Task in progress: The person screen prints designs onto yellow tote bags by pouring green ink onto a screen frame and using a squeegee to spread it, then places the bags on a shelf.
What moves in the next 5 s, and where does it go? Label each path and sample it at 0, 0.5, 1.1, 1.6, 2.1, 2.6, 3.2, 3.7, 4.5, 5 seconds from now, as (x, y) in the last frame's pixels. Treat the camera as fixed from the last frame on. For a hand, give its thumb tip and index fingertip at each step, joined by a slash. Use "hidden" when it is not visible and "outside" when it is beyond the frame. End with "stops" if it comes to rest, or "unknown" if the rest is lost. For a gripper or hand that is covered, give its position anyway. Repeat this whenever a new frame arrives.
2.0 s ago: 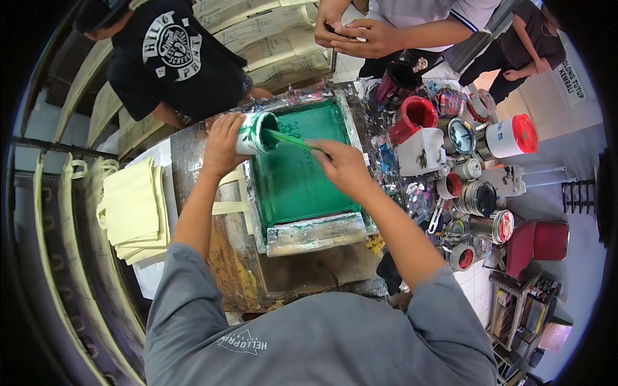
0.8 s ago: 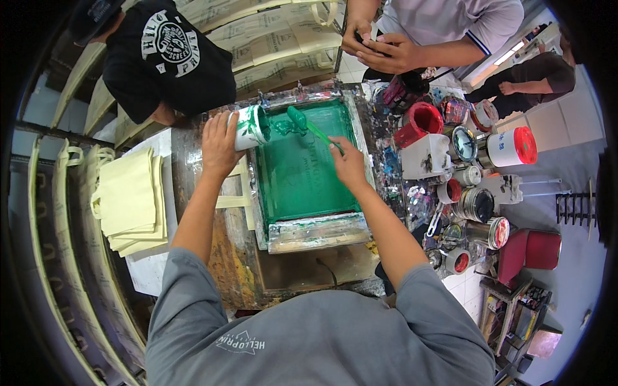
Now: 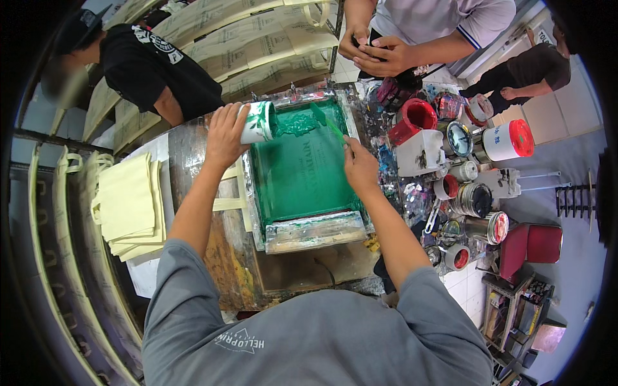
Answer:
white jar of green ink: (256, 123) (270, 123) (268, 122) (241, 121) (218, 148) (191, 181) (211, 173) (229, 182) (263, 196) (411, 251)
green spatula: (329, 125) (297, 122) (292, 146) (319, 131) (330, 135) (266, 152) (327, 139) (339, 168) (362, 197) (437, 272)
left hand: (248, 142)/(248, 104) (252, 135)/(268, 103) (254, 128)/(267, 105) (233, 141)/(232, 105) (225, 166)/(201, 136) (208, 194)/(176, 169) (228, 185)/(195, 157) (243, 192)/(210, 158) (269, 200)/(241, 161) (382, 233)/(393, 198)
right hand: (345, 149)/(344, 138) (311, 135)/(303, 126) (304, 151)/(298, 147) (336, 150)/(336, 141) (344, 157)/(345, 144) (291, 175)/(285, 159) (345, 161)/(341, 147) (349, 174)/(346, 165) (378, 190)/(377, 183) (440, 237)/(439, 232)

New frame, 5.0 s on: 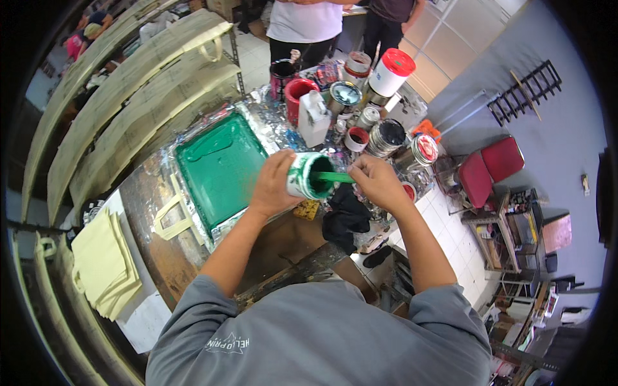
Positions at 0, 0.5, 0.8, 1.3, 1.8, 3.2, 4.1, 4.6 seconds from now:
white jar of green ink: (309, 176) (343, 151) stops
green spatula: (333, 177) (361, 148) stops
green screen printing frame: (224, 172) (224, 172) (224, 172) (226, 169) (213, 155) (226, 174) stops
wooden squeegee: (237, 224) (237, 224) (237, 224) (242, 215) (191, 144) (241, 199) (199, 134) (208, 132)
stained yellow sponge: (306, 209) hidden hidden hidden (326, 202) hidden (331, 206) (331, 206)
left hand: (306, 194)/(294, 155) (352, 172)/(329, 145) (321, 241)/(319, 224) (206, 253)/(223, 238) (335, 211)/(324, 197) (197, 250)/(227, 238) (201, 147)/(184, 143) (205, 140)/(190, 144)
right hand: (354, 170)/(354, 168) (419, 190)/(406, 184) (284, 227)/(279, 210) (262, 217)/(252, 205) (193, 147)/(206, 127) (259, 198)/(248, 188) (220, 129)/(213, 126) (230, 133)/(224, 121)

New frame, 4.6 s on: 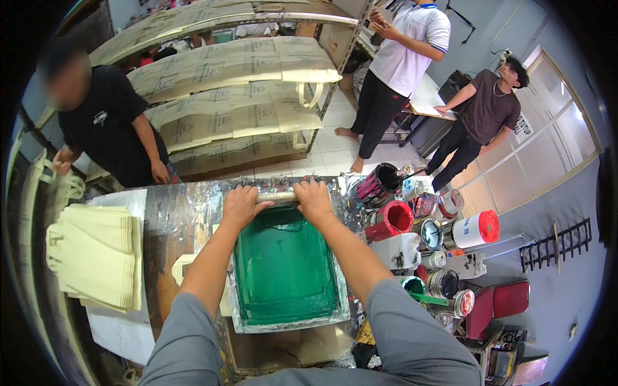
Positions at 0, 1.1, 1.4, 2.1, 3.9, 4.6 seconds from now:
green screen printing frame: (287, 262) (287, 262) (287, 262) (271, 253) (281, 215) (273, 223)
wooden squeegee: (278, 196) (293, 306) (293, 312) (277, 276) (281, 217) (277, 224)
left hand: (271, 204)/(252, 198) (287, 311)/(267, 305) (277, 330)/(251, 302) (237, 302)/(201, 266) (136, 256)/(119, 252) (136, 259)/(138, 260)
right hand: (299, 206)/(299, 192) (318, 299)/(313, 290) (316, 312)/(309, 300) (309, 274)/(331, 255) (326, 213)/(351, 205) (314, 217)/(345, 214)

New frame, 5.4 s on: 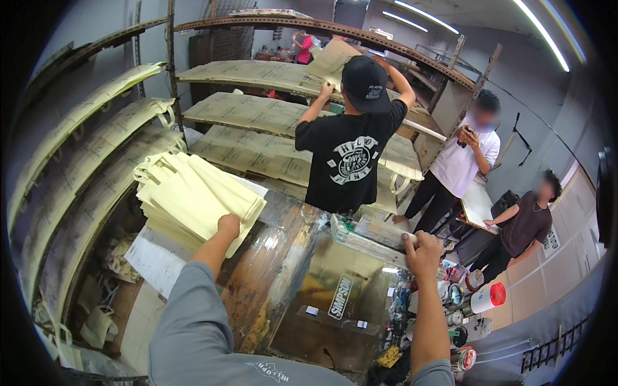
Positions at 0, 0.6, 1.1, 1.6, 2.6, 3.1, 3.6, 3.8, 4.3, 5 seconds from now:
green screen printing frame: (372, 245) (374, 240) (375, 241) (371, 244) (369, 237) (383, 244) (380, 239) (379, 245) (381, 237) (364, 264)
wooden squeegee: (386, 233) (392, 230) (396, 233) (391, 235) (389, 223) (396, 224) (396, 222) (394, 226) (394, 216) (374, 260)
yellow tote bag: (203, 198) (205, 198) (206, 198) (206, 199) (286, 253) (336, 280) (340, 280) (339, 285) (327, 289) (294, 260)
left hand: (237, 229)/(235, 226) (201, 239)/(203, 232) (210, 236)/(208, 228) (213, 228)/(211, 223) (311, 289)/(320, 281) (360, 316)/(367, 306) (355, 333)/(352, 302) (358, 321)/(353, 301) (368, 275)/(367, 257) (292, 251)/(316, 265)
right hand: (406, 237)/(417, 243) (413, 234)/(422, 237) (415, 235)/(424, 239) (412, 239)/(422, 242) (404, 225)/(416, 234) (403, 221)/(416, 230) (405, 220)/(417, 229) (404, 226)/(417, 234) (402, 214)/(416, 224) (388, 272)/(401, 258)

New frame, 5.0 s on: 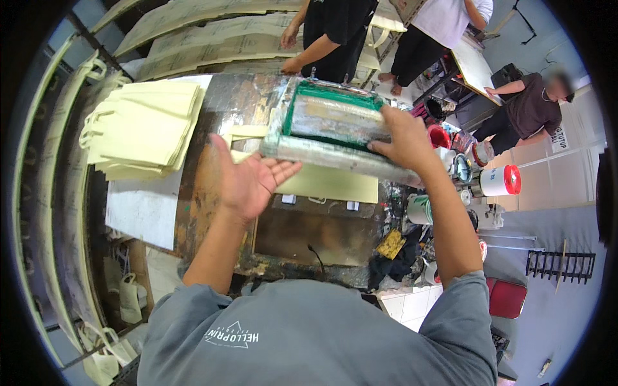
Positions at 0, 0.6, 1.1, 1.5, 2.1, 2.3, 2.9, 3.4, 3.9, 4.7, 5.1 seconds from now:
green screen printing frame: (338, 130) (330, 150) (326, 157) (331, 152) (331, 152) (331, 152) (331, 152) (333, 120) (331, 107) (345, 96) (349, 97)
wooden squeegee: (346, 124) (330, 190) (331, 111) (332, 99) (326, 134) (324, 166) (321, 196) (343, 117) (351, 86) (356, 72) (355, 69)
yellow tote bag: (319, 179) (319, 179) (319, 179) (319, 179) (319, 179) (319, 179) (319, 179) (319, 179) (318, 163) (182, 121) (182, 121)
left hand: (221, 140)/(271, 146) (252, 187)/(277, 194) (257, 194)/(275, 204) (332, 100)/(320, 77) (320, 140)/(302, 132) (318, 172)/(300, 163) (282, 214)/(266, 185) (285, 163)/(255, 140) (262, 173)/(256, 171) (288, 187)/(278, 155) (347, 228)/(342, 186)
right hand: (368, 139)/(384, 118) (347, 203)/(350, 183) (347, 125)/(349, 110) (345, 114)/(348, 97) (345, 148)/(345, 134) (343, 179)/(343, 164) (345, 203)/(338, 191) (358, 132)/(384, 120) (368, 91)/(392, 92) (372, 72)/(394, 75) (362, 69)/(389, 70)

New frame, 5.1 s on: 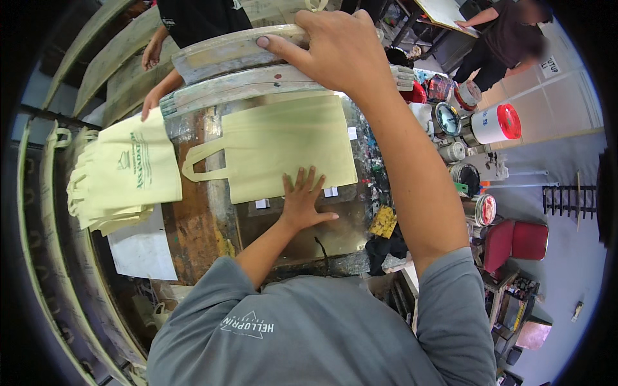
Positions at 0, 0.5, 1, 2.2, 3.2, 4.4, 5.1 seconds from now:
green screen printing frame: (270, 85) (283, 135) (289, 138) (293, 141) (293, 141) (268, 85) (274, 87)
wooden squeegee: (261, 52) (294, 153) (297, 180) (282, 96) (298, 191) (263, 55) (260, 57)
yellow tote bag: (288, 147) (288, 147) (288, 147) (288, 147) (288, 147) (236, 160) (153, 166)
left hand: (334, 214)/(317, 171) (195, 198)/(242, 186) (220, 199)/(255, 193) (281, 104)/(256, 100) (260, 214)/(242, 193) (166, 154)/(165, 155) (332, 218)/(319, 177)
right hand: (265, 49)/(308, 35) (323, 160)/(319, 135) (323, 186)/(317, 171) (306, 103)/(299, 88) (303, 206)/(318, 185) (280, 54)/(317, 42) (267, 48)/(315, 46)

